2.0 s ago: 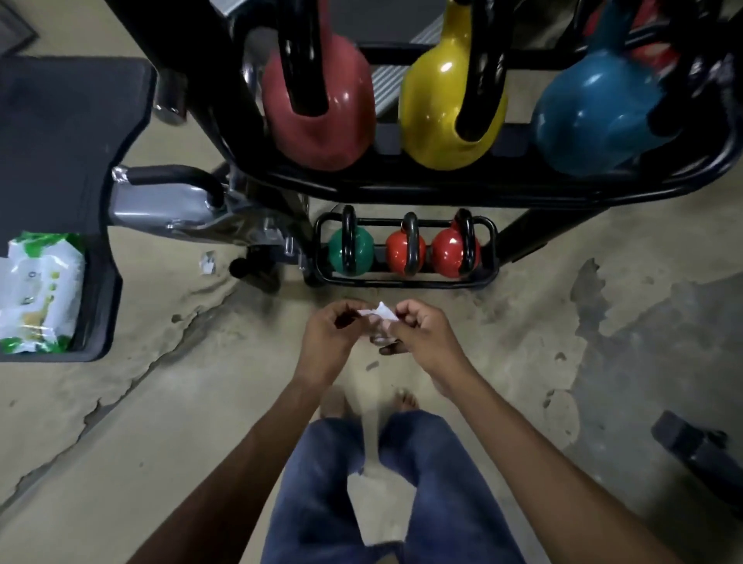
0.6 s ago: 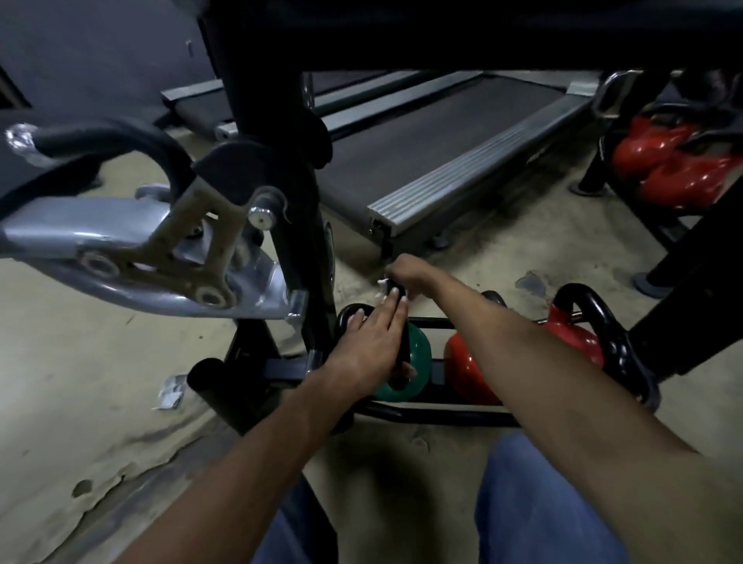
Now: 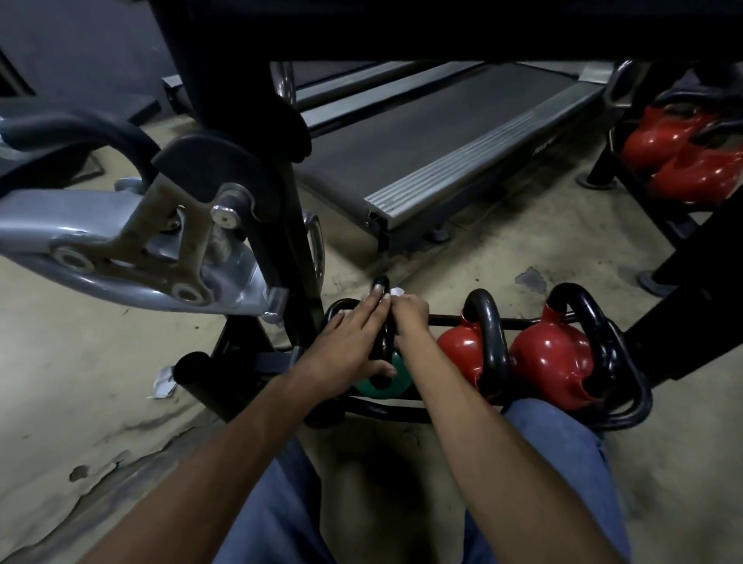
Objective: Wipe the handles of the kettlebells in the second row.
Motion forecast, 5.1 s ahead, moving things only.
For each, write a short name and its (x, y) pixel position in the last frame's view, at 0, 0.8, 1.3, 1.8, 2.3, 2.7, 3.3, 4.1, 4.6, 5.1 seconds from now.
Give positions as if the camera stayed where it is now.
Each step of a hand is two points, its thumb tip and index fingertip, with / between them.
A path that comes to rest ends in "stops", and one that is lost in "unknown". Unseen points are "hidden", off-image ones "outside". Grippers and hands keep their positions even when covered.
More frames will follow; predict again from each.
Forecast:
small white wet wipe: (397, 293) (367, 285) (375, 283) (384, 281) (393, 279) (390, 286) (385, 295) (365, 274) (368, 283) (372, 315)
left hand: (396, 367)/(387, 290) (400, 356)/(380, 301) (398, 351)/(378, 304) (392, 346)/(376, 304) (397, 355)/(375, 302) (397, 365)/(374, 308) (391, 362)/(372, 309) (381, 352)/(367, 307) (380, 357)/(368, 314) (378, 366)/(367, 321)
right hand: (386, 292)/(381, 301) (365, 277)/(373, 285) (361, 290)/(357, 287) (393, 289)/(390, 302) (395, 288)/(390, 283) (363, 288)/(377, 291) (385, 303)/(371, 298) (377, 276)/(366, 278) (373, 290)/(371, 287) (396, 322)/(378, 319)

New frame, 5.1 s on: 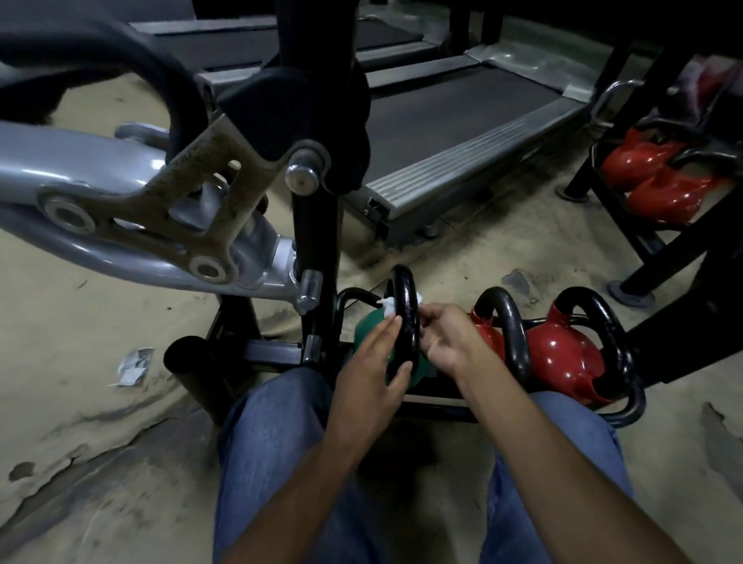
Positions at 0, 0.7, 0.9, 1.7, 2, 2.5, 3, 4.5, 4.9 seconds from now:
small white wet wipe: (392, 306) (394, 290) (395, 284) (391, 279) (397, 314) (392, 321) (388, 303) hidden (415, 342)
left hand: (408, 360)/(398, 312) (399, 380)/(390, 336) (400, 381)/(388, 333) (406, 383)/(398, 337) (408, 384)/(399, 337) (408, 385)/(404, 343) (405, 384)/(398, 336) (408, 384)/(400, 351) (396, 386)/(394, 336)
right hand: (418, 315)/(400, 311) (391, 317)/(395, 319) (411, 293)/(396, 285) (403, 278)/(395, 278) (408, 327)/(402, 319) (418, 327)/(400, 317) (394, 304)/(393, 304) (380, 351)/(394, 349) (419, 353)/(417, 337)

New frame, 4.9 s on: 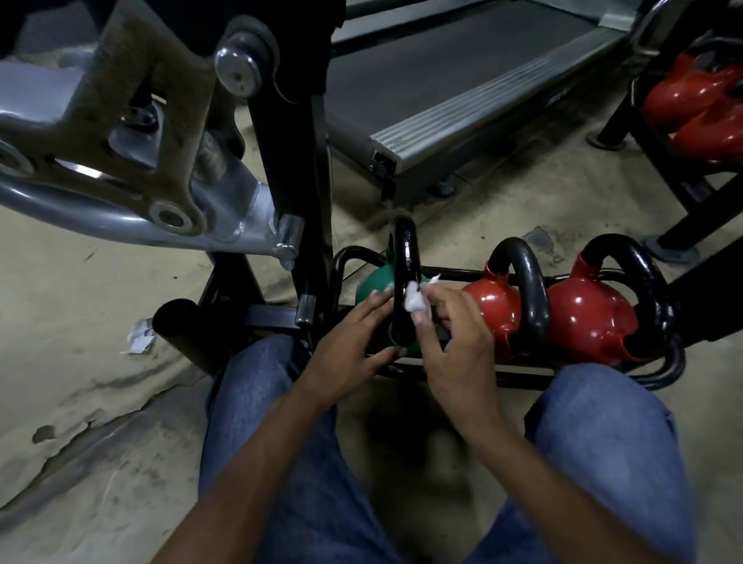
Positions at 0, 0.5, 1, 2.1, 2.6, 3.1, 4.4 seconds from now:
small white wet wipe: (416, 298) (426, 304) hidden (421, 323) (384, 305) hidden (428, 315)
right hand: (420, 310)/(417, 292) (429, 313)/(423, 301) (381, 330)/(390, 327) (419, 335)/(421, 316) (394, 332)/(389, 313) (393, 338)/(398, 334) (418, 328)/(421, 320)

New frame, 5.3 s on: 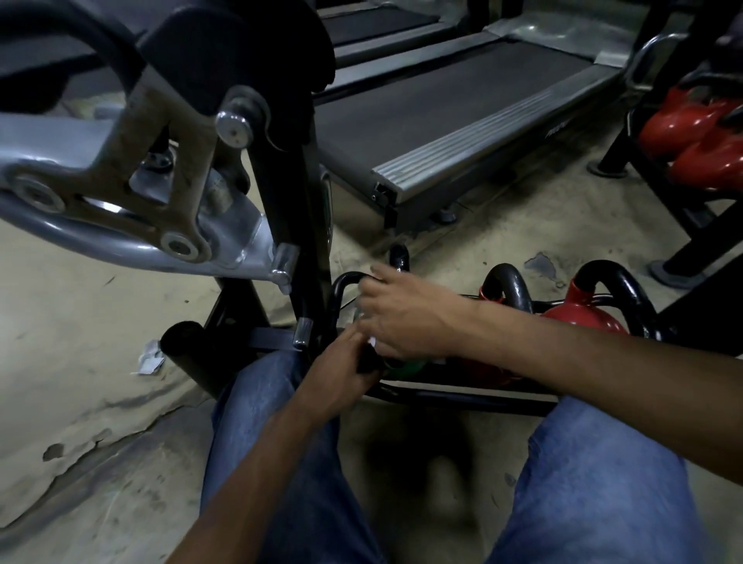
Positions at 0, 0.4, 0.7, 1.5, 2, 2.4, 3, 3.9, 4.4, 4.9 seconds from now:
small white wet wipe: (369, 337) (419, 314) (418, 295) (415, 278) (413, 268) (375, 247) (405, 263) (515, 239) (517, 250) (519, 260)
left hand: (383, 365)/(384, 338) (397, 354)/(389, 286) (405, 327)/(401, 270) (395, 348)/(400, 288) (387, 342)/(400, 288) (385, 378)/(396, 312) (394, 388)/(398, 328) (540, 350)/(528, 292) (533, 348)/(528, 286) (534, 351)/(529, 288)
right hand: (368, 340)/(369, 325) (417, 328)/(410, 326) (411, 312)/(397, 295) (380, 266)/(393, 272) (416, 283)/(403, 287) (383, 247)/(379, 254) (414, 270)/(404, 264) (517, 234)/(522, 247) (487, 279)/(487, 282) (518, 280)/(523, 286)

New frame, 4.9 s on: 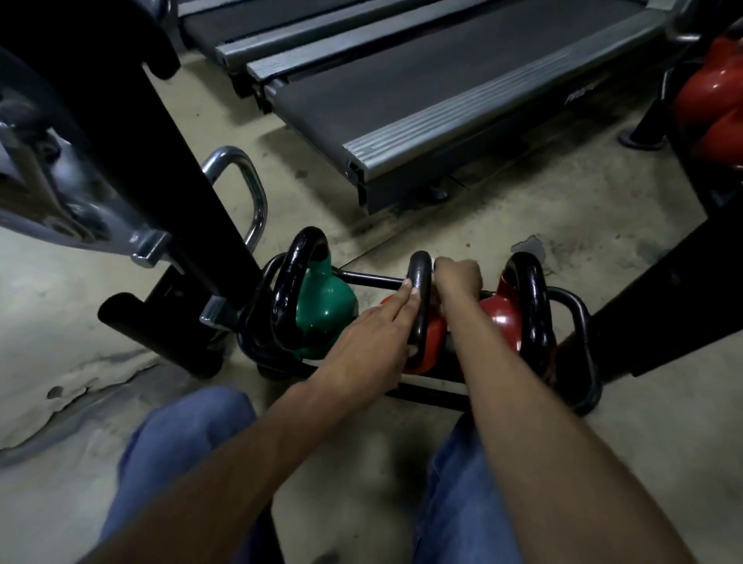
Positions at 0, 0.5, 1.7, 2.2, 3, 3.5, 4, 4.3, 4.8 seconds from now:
small white wet wipe: (427, 249) (430, 260) (403, 271) (401, 256) (398, 278) (397, 271) (398, 294) (402, 259) (416, 293)
left hand: (414, 346)/(418, 281) (410, 342)/(417, 283) (409, 348)/(405, 292) (409, 350)/(403, 299) (401, 358)/(402, 301) (397, 362)/(403, 311) (397, 359)/(401, 310) (402, 355)/(406, 326) (406, 363)/(410, 340)
right hand: (440, 269)/(438, 276) (429, 272)/(431, 274) (428, 276)/(405, 273) (412, 246)/(415, 256) (427, 286)/(405, 286) (399, 291)/(395, 283) (427, 302)/(410, 296) (408, 268)/(403, 268) (420, 307)/(416, 301)

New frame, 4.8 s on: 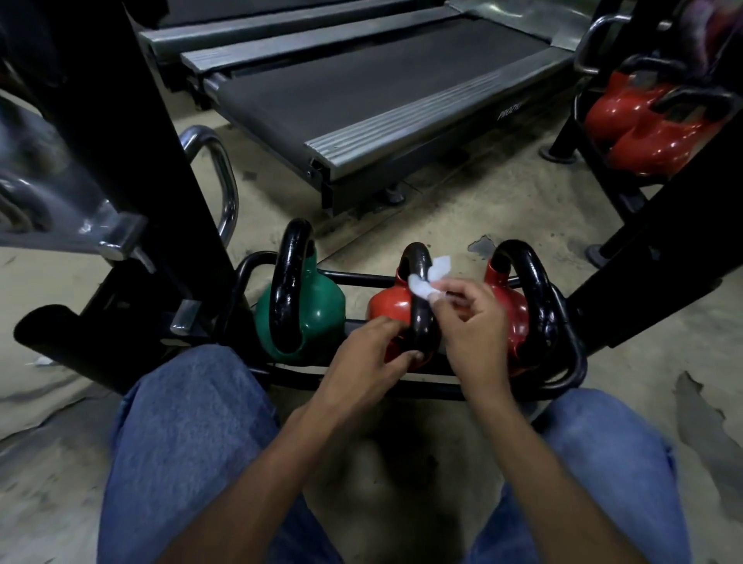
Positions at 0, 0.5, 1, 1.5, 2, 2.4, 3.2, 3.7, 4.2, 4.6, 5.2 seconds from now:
small white wet wipe: (428, 279) (432, 278) (413, 299) (404, 294) (419, 259) (432, 305) (398, 306) (410, 312) (423, 319) (444, 319) (420, 333)
left hand: (421, 353)/(419, 330) (412, 359)/(416, 322) (403, 362)/(411, 324) (408, 368)/(409, 329) (401, 369)/(413, 334) (405, 369)/(408, 321) (401, 368)/(411, 330) (397, 373)/(400, 351) (398, 367)/(410, 329) (399, 372)/(407, 325) (397, 369)/(407, 337)
right hand: (433, 294)/(429, 288) (439, 284)/(433, 282) (416, 322)/(415, 315) (438, 304)/(429, 296) (401, 309)/(404, 302) (435, 312)/(435, 303) (402, 314)/(402, 307) (388, 332)/(399, 331) (430, 337)/(425, 326) (443, 332)/(426, 323) (430, 346)/(424, 337)

